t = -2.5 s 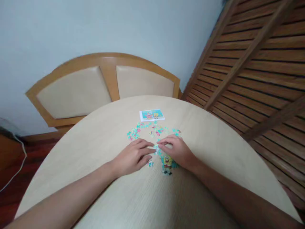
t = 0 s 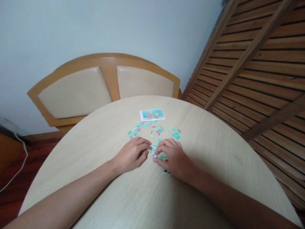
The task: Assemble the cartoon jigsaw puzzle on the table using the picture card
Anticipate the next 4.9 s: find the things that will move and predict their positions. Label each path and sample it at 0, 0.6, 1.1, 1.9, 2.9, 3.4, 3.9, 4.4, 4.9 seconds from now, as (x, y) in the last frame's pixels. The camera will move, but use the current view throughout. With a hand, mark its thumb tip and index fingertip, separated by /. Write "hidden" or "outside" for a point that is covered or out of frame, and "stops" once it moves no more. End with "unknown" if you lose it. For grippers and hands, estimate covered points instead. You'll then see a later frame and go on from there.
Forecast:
teal and pink puzzle piece: hidden hidden hidden hidden hidden (138, 135) (144, 143) (147, 147) (148, 147)
left hand: (147, 152)/(153, 151) (146, 151)/(154, 150) (146, 151)/(152, 151) (147, 151)/(155, 149) (136, 137)/(141, 130) (137, 137)/(140, 134) (142, 144)/(147, 141) (144, 148)/(149, 147) (147, 147)/(148, 148)
right hand: (155, 159)/(156, 155) (154, 159)/(155, 156) (154, 158)/(156, 154) (153, 162)/(156, 158) (156, 159)/(152, 149) (156, 159)/(151, 149) (156, 159)/(155, 152) (156, 158)/(155, 153) (155, 157)/(152, 148)

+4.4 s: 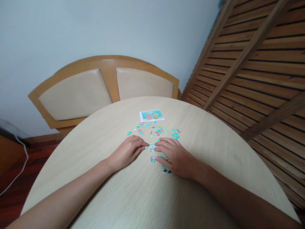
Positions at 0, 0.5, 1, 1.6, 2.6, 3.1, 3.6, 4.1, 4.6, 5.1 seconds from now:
teal and pink puzzle piece: (146, 148) (148, 148) (152, 152) (155, 153) (155, 155) (153, 157) stops
left hand: (144, 148)/(149, 147) (147, 147)/(148, 149) (151, 151)/(151, 153) (149, 153)/(155, 148) (150, 160)/(155, 150) (148, 155)/(153, 156) (150, 156)/(152, 157) (149, 156)/(152, 157) (149, 159)/(153, 161) (149, 155)/(154, 151)
right hand: (156, 158)/(154, 153) (155, 157)/(152, 148) (154, 156)/(154, 152) (156, 156)/(157, 152) (157, 158)/(159, 153) (154, 169)/(156, 163) (154, 167)/(155, 161) (154, 168)/(154, 163) (163, 169)/(160, 161) (179, 133)/(175, 131)

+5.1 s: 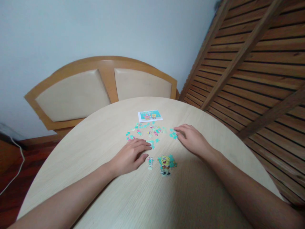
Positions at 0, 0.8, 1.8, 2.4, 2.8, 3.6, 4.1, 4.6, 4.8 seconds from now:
left hand: (147, 155)/(152, 150) (129, 141)/(127, 131) (138, 144)/(143, 139) (134, 142)/(134, 132) (133, 139)/(135, 131) (134, 138)/(136, 131) (126, 137)/(128, 136) (130, 141)/(130, 137) (130, 141)/(130, 140)
right hand: (177, 133)/(173, 131) (162, 145)/(157, 134) (163, 148)/(155, 145) (167, 140)/(164, 132) (167, 140)/(166, 130) (165, 142)/(162, 134) (166, 142)/(165, 132) stops

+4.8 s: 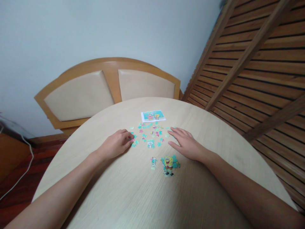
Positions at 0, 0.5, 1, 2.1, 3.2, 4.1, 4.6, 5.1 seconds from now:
SpongeBob puzzle section: (169, 165) (169, 165) (169, 165) (169, 165) (169, 165) (170, 172) stops
teal puzzle section with white face: (151, 144) (151, 144) (151, 144) (151, 144) (152, 143) (158, 145) stops
teal and white puzzle piece: hidden hidden hidden hidden (171, 147) (162, 154) (161, 155) (158, 153)
left hand: (133, 140)/(134, 140) (134, 141)/(135, 141) (130, 139)/(132, 138) (132, 142)/(132, 140) (151, 161)/(156, 150) (149, 164)/(158, 150) stops
right hand: (169, 142)/(168, 133) (169, 142)/(168, 131) (169, 142)/(169, 130) (172, 137)/(178, 128) (172, 148)/(171, 144) (162, 160)/(158, 153) (161, 159)/(161, 154) (158, 157)/(159, 152)

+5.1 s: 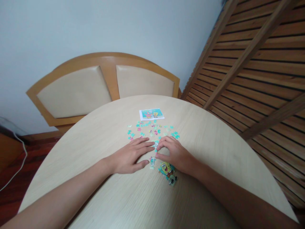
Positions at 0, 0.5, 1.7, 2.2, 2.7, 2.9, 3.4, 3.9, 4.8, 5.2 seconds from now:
SpongeBob puzzle section: (168, 172) (168, 172) (168, 172) (168, 172) (168, 172) (168, 172) (168, 172) (168, 161) stops
left hand: (148, 163)/(156, 150) (148, 164)/(156, 150) (148, 159)/(154, 152) (148, 159)/(153, 151) (148, 159)/(153, 152) (148, 159)/(153, 152) (151, 157)/(153, 152) (152, 160)/(152, 154) (155, 164)/(156, 155) (155, 164)/(156, 155)
right hand: (156, 156)/(157, 151) (155, 156)/(157, 152) (153, 168)/(156, 157) (154, 167)/(155, 156) (154, 166)/(155, 156) (154, 168)/(154, 156) (158, 174)/(153, 157) (165, 162)/(166, 157) (166, 170)/(168, 155) (166, 172)/(166, 155)

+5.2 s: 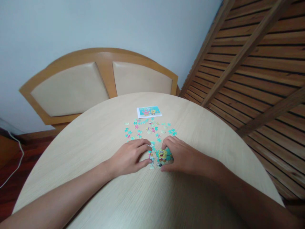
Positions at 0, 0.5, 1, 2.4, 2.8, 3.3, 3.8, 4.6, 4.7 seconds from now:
right hand: (163, 168)/(163, 152) (162, 170)/(160, 151) (161, 172)/(158, 152) (159, 173)/(157, 152) (160, 168)/(158, 160) (161, 166)/(159, 161) (161, 163)/(159, 156) (168, 162)/(163, 151) (168, 163)/(163, 151)

